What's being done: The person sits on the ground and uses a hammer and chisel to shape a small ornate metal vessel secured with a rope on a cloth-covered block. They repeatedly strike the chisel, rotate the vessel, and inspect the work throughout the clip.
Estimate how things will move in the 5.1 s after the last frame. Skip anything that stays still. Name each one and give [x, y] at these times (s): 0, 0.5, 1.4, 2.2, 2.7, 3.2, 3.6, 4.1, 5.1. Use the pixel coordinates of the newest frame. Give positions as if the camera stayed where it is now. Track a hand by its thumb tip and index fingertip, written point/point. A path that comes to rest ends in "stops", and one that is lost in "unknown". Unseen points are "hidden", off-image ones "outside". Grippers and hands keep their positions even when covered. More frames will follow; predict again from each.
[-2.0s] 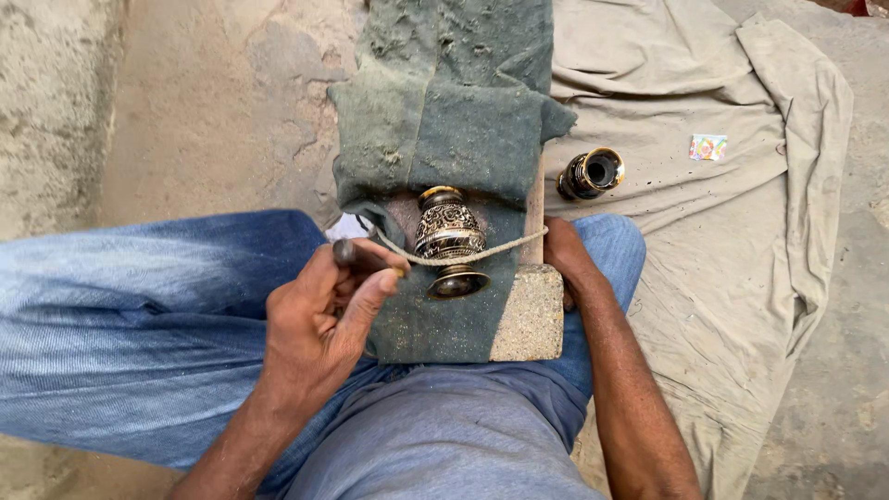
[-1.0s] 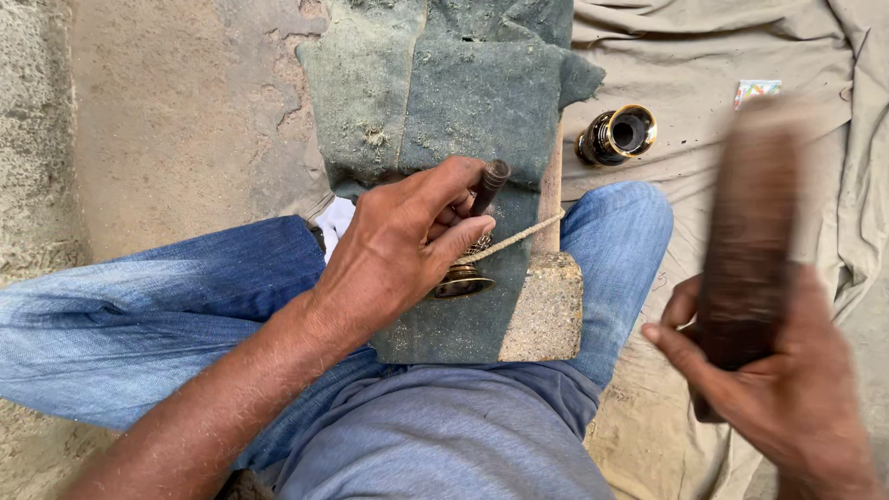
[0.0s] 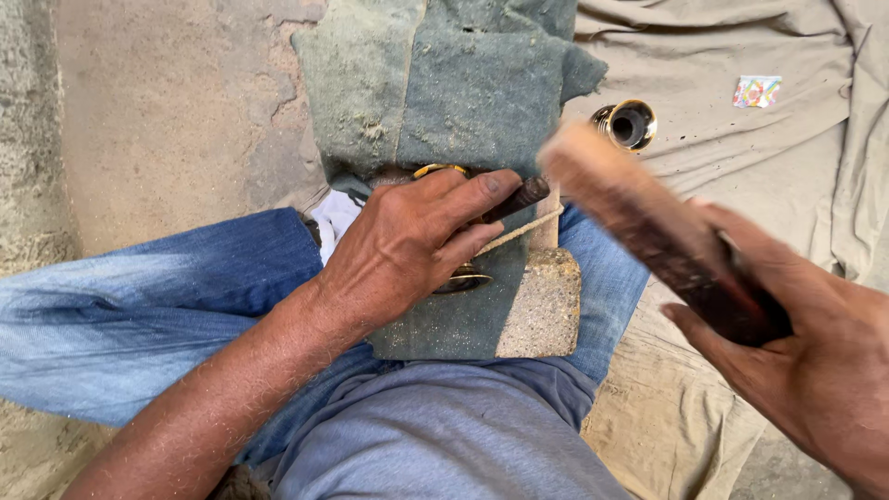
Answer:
dark metal chisel: [517, 199] [467, 184] [482, 196] [448, 185] [454, 186] [419, 182] [419, 195] [423, 195] [510, 191]
flat wooden mallet stick: [664, 236] [848, 302] [653, 226] [717, 83] [683, 151] [831, 81] [600, 184] [613, 125] [712, 189]
left hand: [497, 236]/[512, 179] [476, 228]/[470, 166] [481, 232]/[480, 165] [456, 229]/[437, 163] [458, 227]/[443, 164] [436, 226]/[411, 170] [434, 229]/[408, 167] [433, 231]/[412, 174] [498, 227]/[515, 163]
right hand: [686, 316]/[713, 212] [739, 289]/[769, 269] [704, 286]/[737, 175] [719, 232]/[732, 113] [741, 260]/[733, 160] [715, 243]/[734, 140] [694, 217]/[685, 110] [687, 257]/[672, 138] [694, 275]/[714, 237]

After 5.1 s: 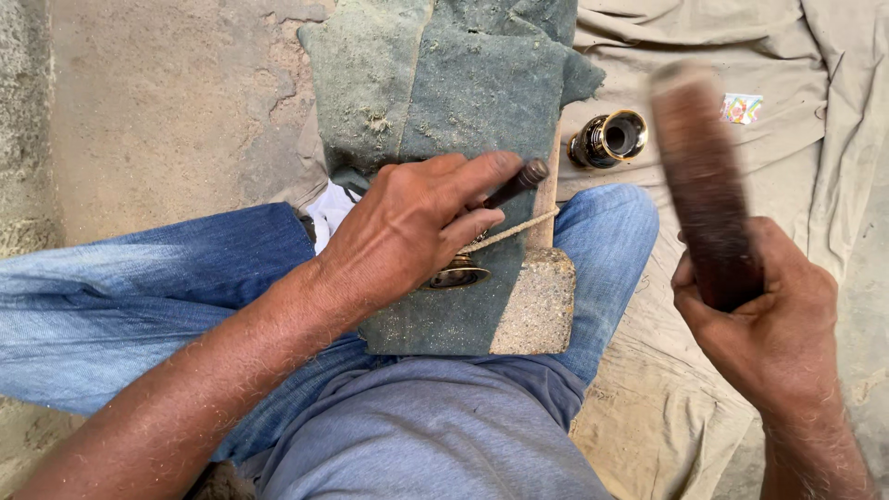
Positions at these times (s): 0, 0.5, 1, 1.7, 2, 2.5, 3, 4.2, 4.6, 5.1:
dark metal chisel: [514, 185] [512, 183] [510, 184] [511, 183] [511, 183] [515, 184] [472, 169] [484, 180] stops
flat wooden mallet stick: [704, 192] [766, 148] [653, 212] [772, 171] [667, 213] [740, 193] [650, 167] [692, 184] [708, 194] [693, 194]
left hand: [501, 220]/[520, 156] [496, 221]/[515, 160] [494, 220]/[518, 158] [489, 223]/[528, 155] [488, 219]/[530, 153] [488, 219]/[533, 156] [470, 210]/[466, 142] [470, 215]/[487, 152] [472, 218]/[497, 159] [466, 219]/[498, 155]
right hand: [686, 274]/[705, 237] [703, 256]/[725, 220] [703, 261]/[721, 222] [686, 268]/[704, 231] [680, 264]/[698, 238] [676, 258]/[702, 214] [725, 238]/[738, 184] [679, 233]/[702, 201] [681, 234]/[702, 200] [676, 239]/[697, 205]

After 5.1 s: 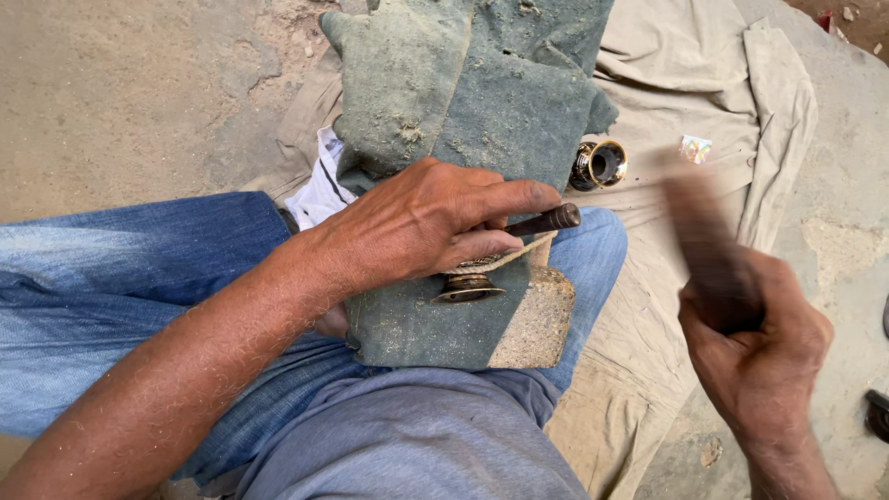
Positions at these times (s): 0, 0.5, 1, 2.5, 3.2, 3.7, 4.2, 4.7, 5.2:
dark metal chisel: [539, 224] [535, 227] [504, 214] [502, 223] [507, 225] [510, 230] [455, 213] [447, 218] [439, 218]
flat wooden mallet stick: [708, 250] [663, 260] [663, 209] [648, 248] [716, 235] [655, 262] [618, 202] [587, 223] [558, 199]
left hand: [518, 255]/[558, 200] [515, 253]/[558, 200] [496, 246]/[499, 182] [490, 253]/[515, 192] [490, 256]/[520, 198] [493, 253]/[526, 199] [462, 242]/[447, 191] [456, 246]/[447, 193] [449, 253]/[445, 206]
right hand: [688, 286]/[712, 260] [691, 294]/[719, 266] [741, 280]/[763, 232] [711, 286]/[749, 265] [688, 292]/[715, 264] [699, 296]/[727, 273] [738, 272]/[746, 213] [728, 280]/[738, 196] [693, 285]/[699, 227]

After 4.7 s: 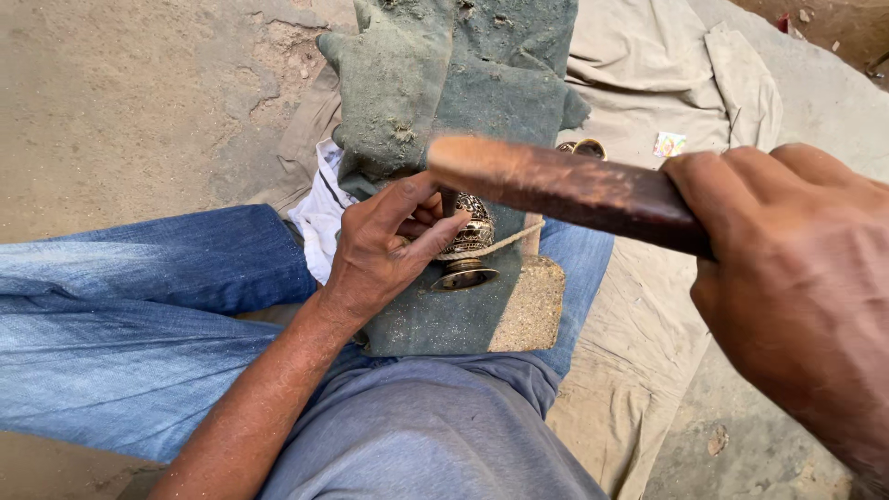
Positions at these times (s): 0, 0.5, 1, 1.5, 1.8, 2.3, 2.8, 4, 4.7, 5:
dark metal chisel: [449, 200] [441, 201] [448, 207] [456, 202] [459, 201] [456, 195] [538, 172] [542, 183] [528, 175] [525, 179]
flat wooden mallet stick: [572, 190] [557, 170] [578, 191] [593, 181] [613, 171] [614, 178] [754, 225] [766, 200] [665, 175] [761, 188]
left hand: [458, 226]/[447, 176] [452, 233]/[446, 189] [455, 234]/[455, 189] [457, 233]/[462, 183] [458, 233]/[465, 184] [460, 216]/[462, 170] [521, 216]/[539, 165] [520, 217]/[549, 161] [510, 219]/[534, 159] [504, 218]/[536, 160]
right hand: [697, 227]/[697, 152] [669, 238]/[669, 185] [667, 242]/[672, 197] [677, 242]/[676, 196] [669, 237]/[676, 189] [672, 244]/[681, 204] [637, 273]/[668, 251] [681, 236]/[711, 206] [680, 240]/[694, 204] [692, 228]/[718, 188]

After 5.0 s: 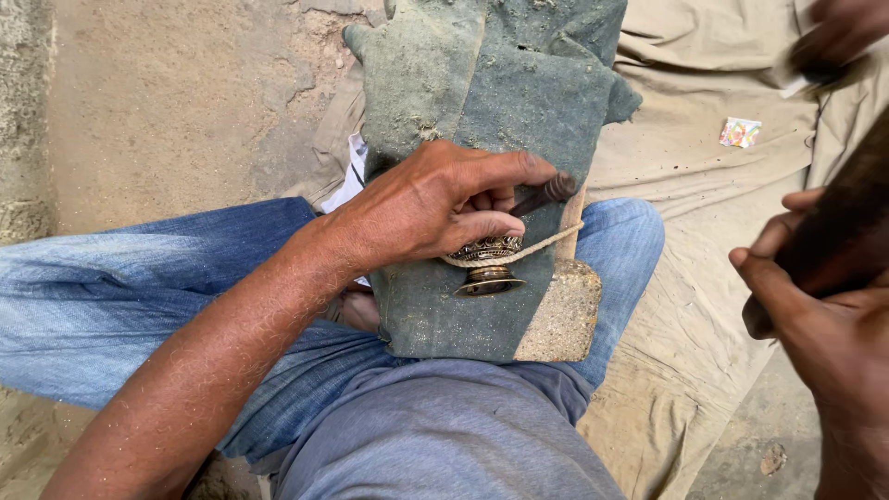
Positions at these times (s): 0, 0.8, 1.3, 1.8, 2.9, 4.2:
dark metal chisel: [542, 196] [513, 200] [491, 191] [417, 221] [377, 284] [420, 298]
flat wooden mallet stick: [833, 222] [743, 166] [666, 182] [763, 193] [605, 313] [605, 313]
engraved black and brass vase: [488, 249] [488, 249] [488, 249] [488, 249] [421, 223] hidden
left hand: [517, 237]/[555, 175] [495, 242]/[520, 174] [487, 235]/[496, 178] [428, 246]/[429, 218] [396, 240]/[392, 215] [439, 284]/[455, 253]
right hand: [744, 252]/[781, 207] [759, 240]/[787, 221] [764, 217]/[763, 182] [678, 273]/[721, 231] outside unknown

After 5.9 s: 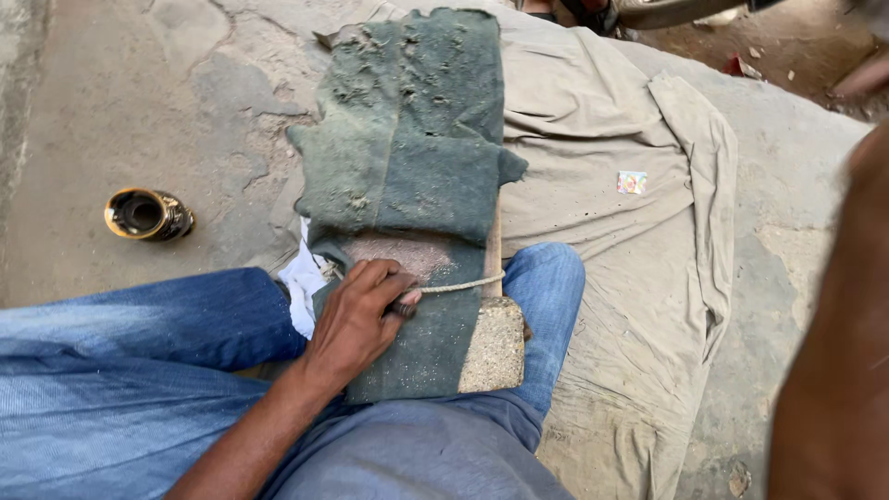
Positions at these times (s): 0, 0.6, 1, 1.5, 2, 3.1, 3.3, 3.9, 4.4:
dark metal chisel: [401, 308] [389, 437] [387, 355] [301, 185] [341, 185] [381, 307] [412, 305] [438, 253] [418, 260]
flat wooden mallet stick: [526, 331] hidden hidden hidden hidden hidden hidden [562, 304] [614, 207]
thin beige rope: [447, 287] [425, 382] [425, 322] [412, 319] [397, 310] [455, 313] stops
worn green cloth: [406, 187] [406, 187] [406, 187] [408, 183] [415, 181] [426, 198] stops
left hand: [416, 308]/[415, 283] [401, 408]/[411, 383] [412, 338]/[406, 306] [364, 235]/[335, 156] [373, 223]/[334, 154] [380, 326]/[388, 293] [400, 325]/[407, 290] [435, 286]/[433, 239] [424, 284]/[411, 241]
right hand: [803, 66]/[825, 34] [451, 328]/[435, 307] [477, 350]/[444, 315] [442, 329]/[433, 304] [438, 324]/[427, 302] [511, 269]/[512, 257] [475, 267]/[477, 251] [535, 345]/[547, 307] [618, 284]/[635, 250]

